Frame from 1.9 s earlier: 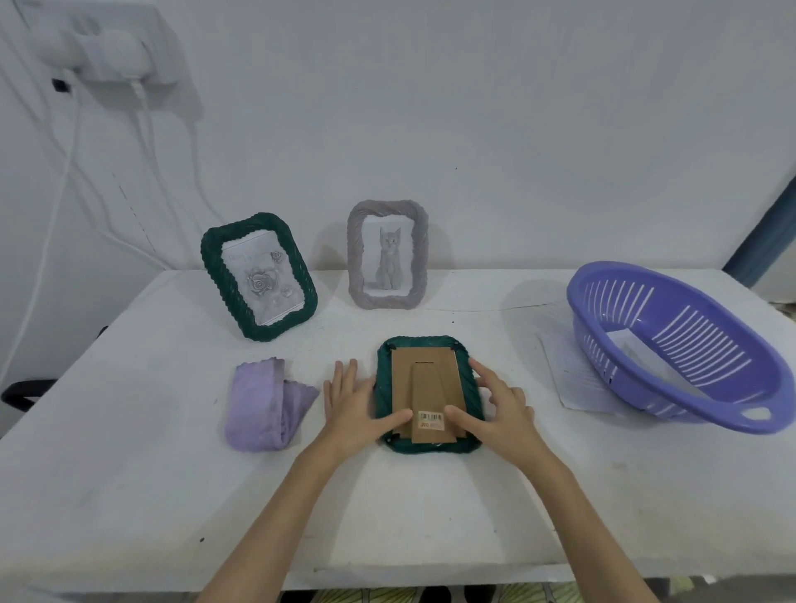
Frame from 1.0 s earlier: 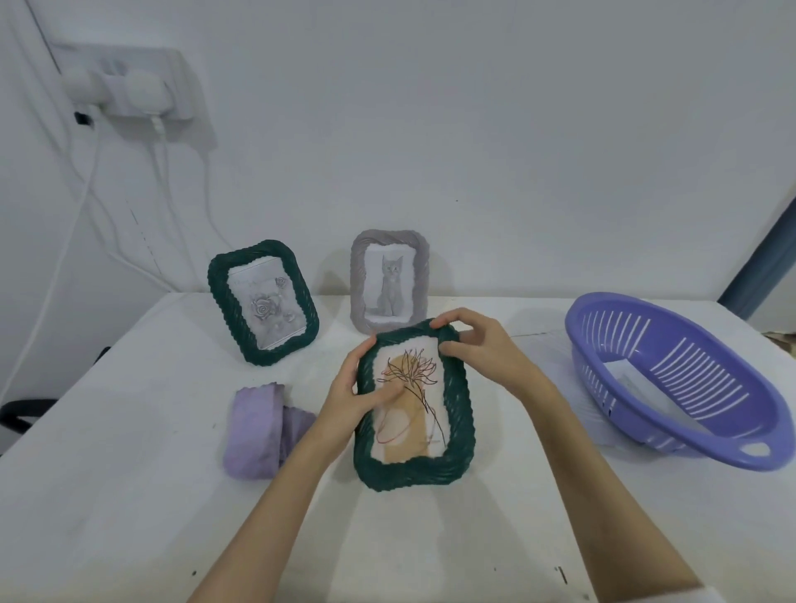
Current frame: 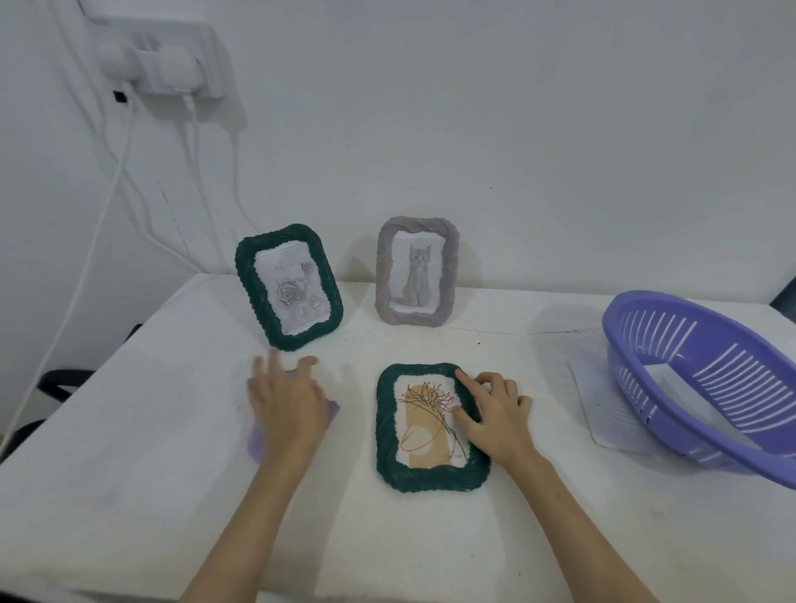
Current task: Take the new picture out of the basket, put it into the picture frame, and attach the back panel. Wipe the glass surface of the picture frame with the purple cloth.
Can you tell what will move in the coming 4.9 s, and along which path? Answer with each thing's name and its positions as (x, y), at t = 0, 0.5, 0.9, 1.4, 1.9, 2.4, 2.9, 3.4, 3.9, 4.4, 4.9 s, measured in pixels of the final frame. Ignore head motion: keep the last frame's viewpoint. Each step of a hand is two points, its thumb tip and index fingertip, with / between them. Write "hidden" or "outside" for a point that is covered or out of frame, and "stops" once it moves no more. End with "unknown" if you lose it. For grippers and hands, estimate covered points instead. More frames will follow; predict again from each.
purple cloth: (280, 429) (328, 407) (430, 393) (432, 396) (406, 388) (434, 459) (433, 419) (428, 446) (428, 449) (435, 440) (439, 447)
left hand: (312, 376)/(311, 357) (336, 396)/(344, 370) (393, 363)/(401, 338) (415, 488)/(391, 374) (411, 480)/(392, 372) (413, 489)/(389, 373) (411, 483)/(389, 375) (408, 482)/(389, 374) (411, 493)/(387, 374) stops
right hand: (458, 406)/(457, 367) (453, 399)/(459, 357) (434, 396)/(433, 358) (422, 414)/(430, 386) (407, 396)/(412, 389) (436, 462)/(429, 469) (436, 413)/(422, 405) (429, 456)/(414, 452) (409, 449)/(410, 451) (430, 442)/(432, 436) (437, 449)/(430, 445)

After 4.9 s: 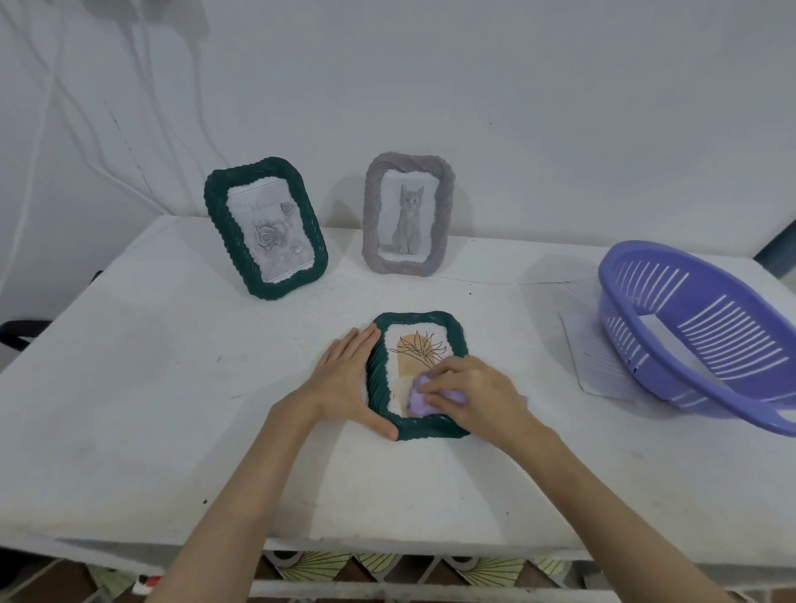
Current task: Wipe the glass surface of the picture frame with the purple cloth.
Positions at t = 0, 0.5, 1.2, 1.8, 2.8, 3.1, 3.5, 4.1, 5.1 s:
purple cloth: (433, 397) (419, 396) (447, 402) (426, 359) (406, 342) (429, 373) (408, 385) (415, 340) (408, 362)
left hand: (402, 438)/(380, 322) (402, 438)/(379, 323) (402, 439)/(379, 323) (400, 436)/(379, 322) (401, 431)/(381, 319) (400, 432)/(379, 321) (402, 436)/(378, 321) (401, 433)/(380, 321) (410, 356)/(397, 308)
right hand: (429, 398)/(421, 394) (415, 401)/(408, 406) (441, 393)/(428, 389) (421, 355)/(412, 350) (401, 336)/(393, 343) (420, 365)/(411, 364) (394, 380)/(388, 382) (409, 331)/(398, 330) (445, 380)/(452, 327)

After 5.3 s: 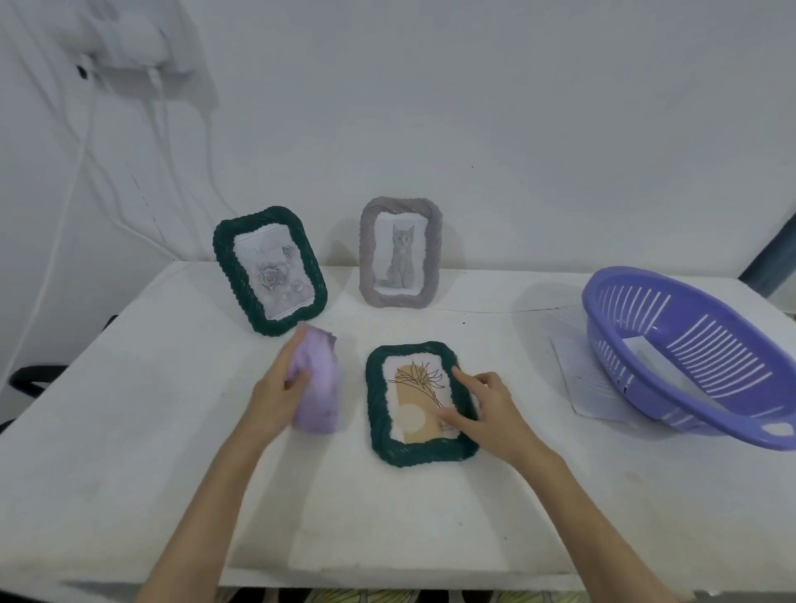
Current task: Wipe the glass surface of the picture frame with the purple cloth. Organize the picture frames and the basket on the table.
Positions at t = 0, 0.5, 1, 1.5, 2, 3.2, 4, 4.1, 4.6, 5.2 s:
green picture frame with orange flower art: (420, 403) (422, 404) (447, 376) (469, 338) (487, 314) (510, 255) (514, 270) stops
purple plastic basket: (693, 356) (693, 356) (693, 356) (693, 356) (693, 356) (693, 356) (693, 356) (693, 356) (677, 358) (706, 346)
left hand: (311, 365)/(308, 322) (416, 397)/(376, 358) (425, 384)/(408, 325) (442, 353)/(421, 291) (462, 331)/(440, 272) (488, 291)/(476, 227) (474, 314)/(467, 260) (472, 314)/(468, 267) (587, 371)/(569, 324) (613, 394)/(590, 329)
right hand: (437, 407)/(453, 360) (452, 395)/(465, 355) (480, 382)/(499, 344) (503, 342)/(526, 289) (516, 319)/(554, 252) (514, 282)/(568, 231) (520, 320)/(569, 267) (526, 319)/(570, 266) (749, 377)/(776, 369) outside

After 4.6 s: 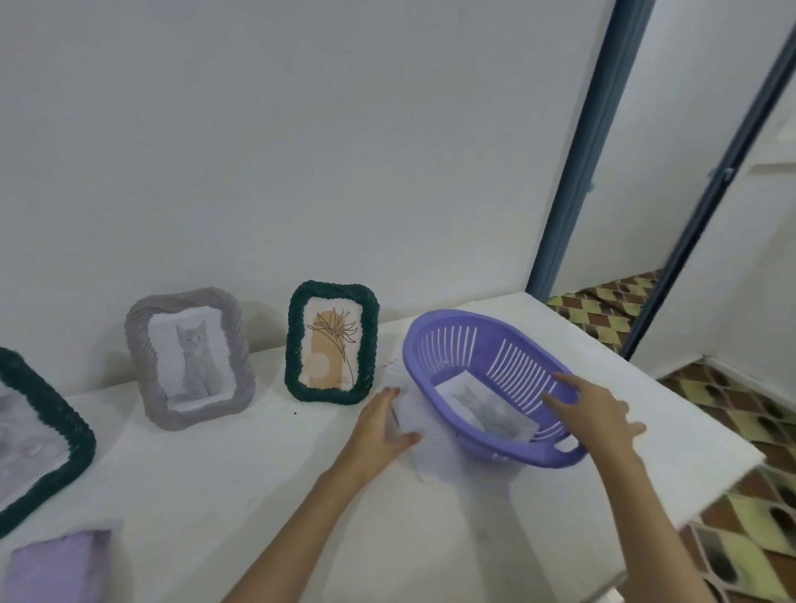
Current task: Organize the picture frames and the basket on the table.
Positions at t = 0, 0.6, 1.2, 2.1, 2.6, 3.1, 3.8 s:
purple plastic basket: (494, 388) (512, 369) (523, 372) stops
stack of cat picture sheets: (435, 439) (445, 431) (406, 399) (371, 426) (446, 362) (516, 368) (512, 391)
left hand: (423, 432)/(399, 384) (453, 444)/(421, 380) (398, 413)/(394, 363) (354, 437)/(356, 417) (425, 377)/(440, 329) (501, 375)/(487, 334) (463, 370)/(435, 338)
right hand: (542, 395)/(558, 380) (574, 383)/(580, 366) (427, 408)/(456, 346) (401, 425)/(396, 385) (483, 363)/(465, 317) (537, 361)/(504, 334) (555, 364)/(551, 330)

